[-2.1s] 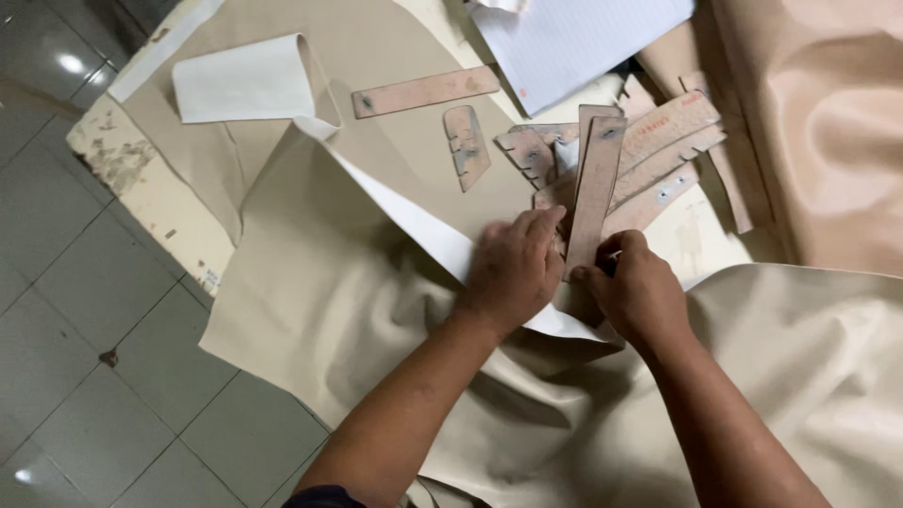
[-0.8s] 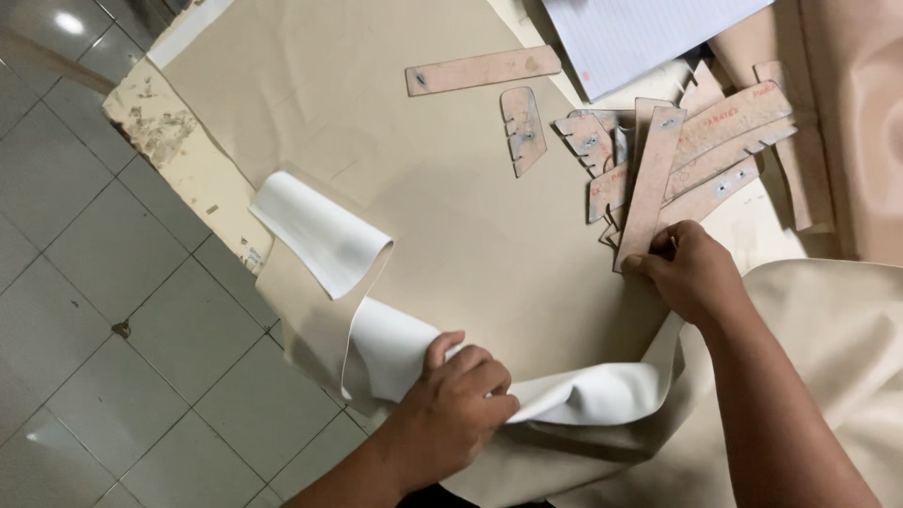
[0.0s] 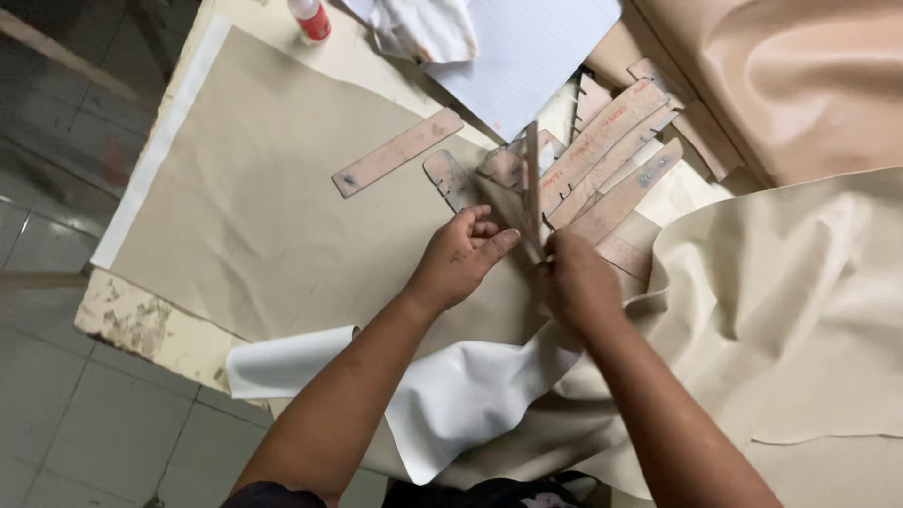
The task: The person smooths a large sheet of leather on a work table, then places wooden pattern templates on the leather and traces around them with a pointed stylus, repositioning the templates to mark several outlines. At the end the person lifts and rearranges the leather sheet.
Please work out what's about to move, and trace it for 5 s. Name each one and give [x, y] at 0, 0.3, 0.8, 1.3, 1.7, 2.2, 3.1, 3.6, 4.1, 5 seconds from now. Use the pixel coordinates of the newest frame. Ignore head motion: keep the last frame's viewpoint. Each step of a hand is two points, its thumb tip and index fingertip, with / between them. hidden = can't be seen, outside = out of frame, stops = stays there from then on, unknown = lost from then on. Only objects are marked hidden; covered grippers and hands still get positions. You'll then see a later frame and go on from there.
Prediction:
rectangular wooden strip template: [625, 257] [625, 257] [625, 257] [625, 257] [625, 257] [625, 257] [579, 214] [628, 416] outside outside
bunch of notched wooden pattern templates: [528, 198] [486, 222] [474, 219] [467, 212] [467, 216] [471, 213] [465, 211] [470, 204] [498, 199] [489, 218]
left hand: [520, 234]/[495, 204] [489, 235]/[482, 212] [470, 245]/[469, 227] [478, 245]/[471, 231] [462, 251]/[450, 228] [489, 264]/[449, 212] [474, 253]/[456, 211] [462, 241]/[429, 187] [488, 234]/[461, 177] [633, 440]/[642, 380]
right hand: [540, 265]/[550, 252] [543, 231]/[588, 211] [506, 230]/[528, 215] [556, 217]/[598, 202] [496, 231]/[503, 218] [634, 172]/[652, 163] [617, 224]/[623, 221] [677, 379]/[661, 376] outside outside

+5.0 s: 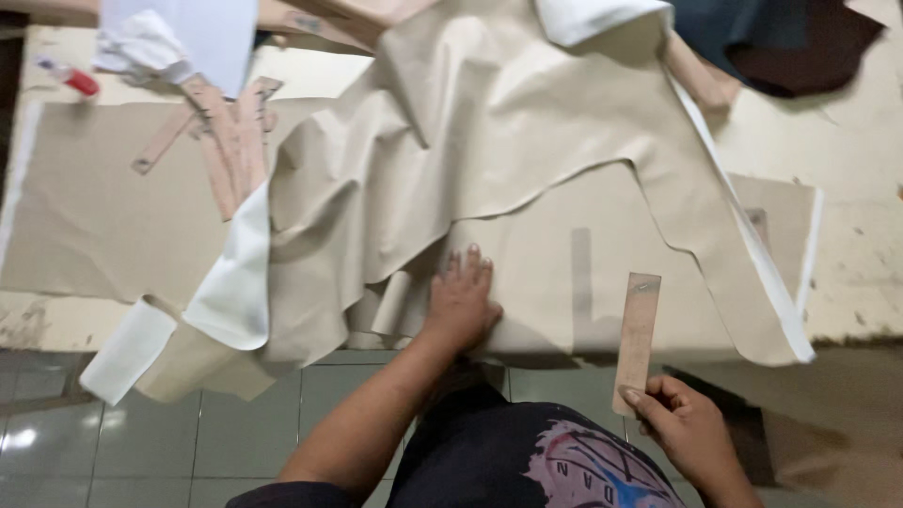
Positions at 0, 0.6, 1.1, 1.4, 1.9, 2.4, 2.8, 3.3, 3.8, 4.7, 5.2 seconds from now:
rectangular wooden strip template with dark spots: [165, 138] [165, 138] [181, 134] [127, 143] [481, 261] [766, 323] [698, 274] [708, 275] [698, 285] stops
rectangular wooden strip template: [636, 344] [549, 242] [566, 245] [404, 146] [335, 126] [335, 126] hidden hidden hidden hidden hidden
left hand: [498, 304]/[486, 254] [240, 181]/[233, 173] [194, 156]/[158, 133] [160, 154]/[147, 155] [504, 303]/[506, 300] [648, 265]/[649, 230] [628, 236]/[628, 201] [678, 301]/[674, 276] [670, 297]/[672, 277] [677, 300]/[673, 267] [673, 301]/[669, 275]
right hand: [631, 392]/[633, 403] [563, 281]/[575, 283] [582, 284]/[596, 283] [499, 214]/[486, 179] [523, 315]/[518, 314] [773, 372]/[771, 369] [722, 322]/[720, 317] [729, 316]/[726, 314] [726, 323]/[723, 320] [726, 330]/[729, 331] [730, 328]/[730, 329]

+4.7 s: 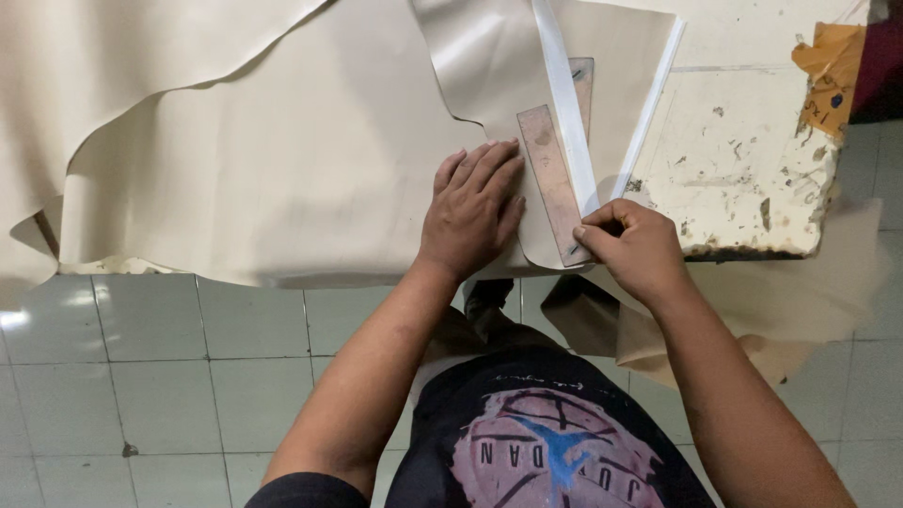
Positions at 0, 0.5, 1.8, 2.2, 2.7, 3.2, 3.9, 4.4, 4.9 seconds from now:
rectangular wooden strip template with dark spots: [553, 186] [557, 183] [553, 185] [555, 186] [555, 187] [557, 187] [559, 189] [557, 187] [553, 159]
thin pointed stylus: hidden hidden hidden hidden hidden [592, 102] [577, 101] [618, 253] [647, 224]
left hand: [519, 200]/[517, 158] [515, 201]/[513, 168] [551, 227]/[545, 161] [549, 228]/[540, 161] [543, 212]/[544, 157] [554, 224]/[544, 162] [557, 230]/[546, 161] [565, 242]/[545, 154] [567, 214]/[539, 120]
right hand: [579, 232]/[585, 233] [584, 230]/[588, 230] [606, 222]/[599, 209] [584, 241]/[582, 219] [598, 241]/[585, 223] [587, 97]/[579, 93] [562, 89]/[568, 88] [616, 255]/[614, 249] [649, 215]/[633, 214]

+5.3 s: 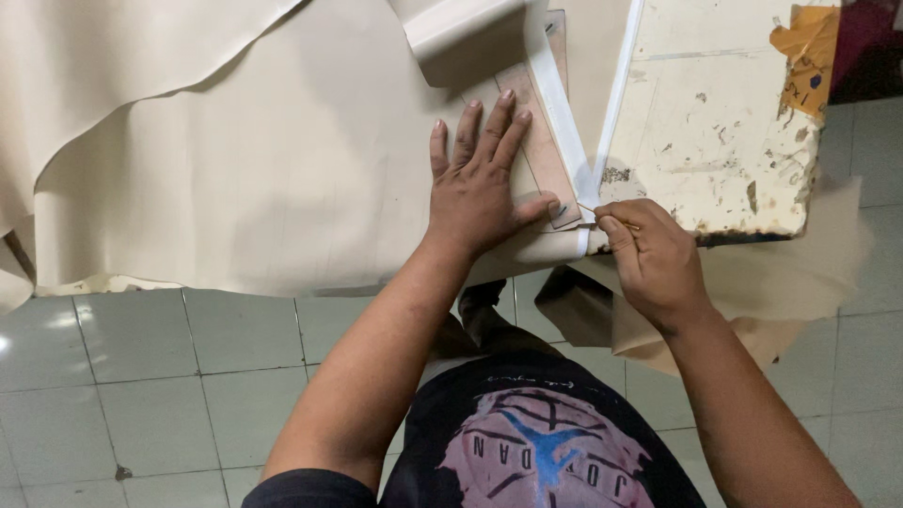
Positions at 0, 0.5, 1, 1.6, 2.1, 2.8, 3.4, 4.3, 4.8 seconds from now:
rectangular wooden strip template with dark spots: [540, 150] [541, 148] [542, 149] [545, 149] [574, 115] [508, 145] [504, 149] [505, 152] [513, 204]
thin pointed stylus: [607, 216] [592, 238] [583, 230] [560, 167] hidden hidden hidden hidden hidden
left hand: [558, 208]/[524, 111] [560, 211]/[526, 115] [543, 182]/[528, 121] [511, 163]/[530, 115] [507, 192]/[489, 138] [507, 192]/[492, 136] [506, 203]/[488, 139] [509, 203]/[487, 143] [507, 255]/[495, 196]
right hand: [609, 219]/[603, 215] [583, 241]/[581, 235] [571, 228]/[574, 223] [559, 169]/[560, 169] [595, 182]/[595, 182] [539, 203]/[550, 195] [542, 229]/[540, 199] [563, 187]/[592, 149] [578, 232]/[584, 215]

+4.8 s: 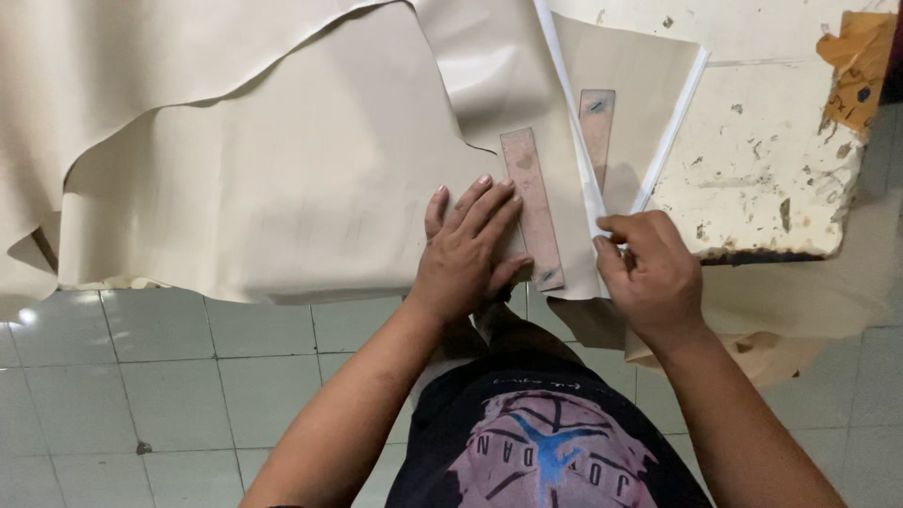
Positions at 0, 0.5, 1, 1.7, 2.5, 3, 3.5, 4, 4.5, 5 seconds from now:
rectangular wooden strip template with dark spots: [532, 209] [530, 209] [529, 209] [530, 202] [532, 168] stops
left hand: [524, 260]/[514, 200] [526, 258]/[511, 196] [527, 258]/[510, 195] [528, 254]/[517, 194] [523, 215]/[511, 144] [518, 188]/[506, 143] [518, 184]/[504, 128] [511, 192]/[497, 117] [510, 191]/[488, 107] [514, 188]/[502, 127]
right hand: [598, 240]/[605, 222] [554, 249]/[544, 206] [558, 254]/[544, 206] [567, 275]/[566, 247] [602, 175]/[603, 152] [573, 246]/[570, 216] [571, 243]/[570, 218] [563, 247]/[559, 224] stops

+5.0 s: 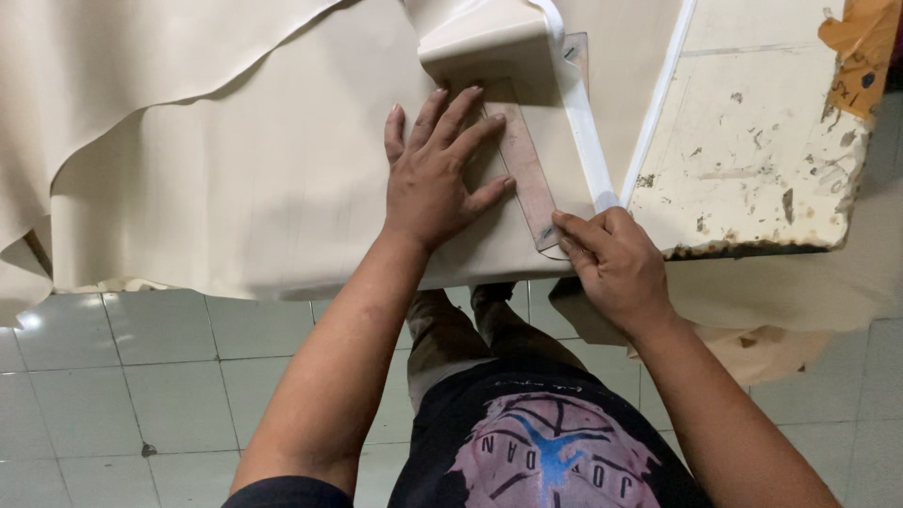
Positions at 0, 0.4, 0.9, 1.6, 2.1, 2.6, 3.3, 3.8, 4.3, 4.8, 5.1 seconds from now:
rectangular wooden strip template with dark spots: [523, 165] [529, 163] [531, 163] [534, 162] [535, 157] [540, 165] [542, 164] [543, 167] [533, 176] [519, 174] [519, 171]
thin pointed stylus: hidden hidden [610, 253] [578, 270] [559, 258] [571, 269] [571, 260] hidden hidden hidden hidden
left hand: [511, 184]/[497, 122] [536, 209]/[498, 115] [544, 216]/[498, 117] [548, 213]/[505, 119] [547, 196]/[511, 114] [542, 184]/[513, 112] [528, 160]/[520, 129] [524, 173]/[537, 143] [524, 208]/[519, 157] [513, 211]/[499, 143] [513, 211]/[500, 140]
right hand: [560, 240]/[557, 218] [595, 241]/[580, 219] [600, 252]/[592, 245] [563, 267]/[560, 257] [547, 258]/[543, 236] [562, 265]/[556, 248] [559, 255]/[557, 247] [635, 137]/[622, 147] [557, 253]/[562, 209] [548, 253]/[548, 211] [550, 252]/[551, 209]

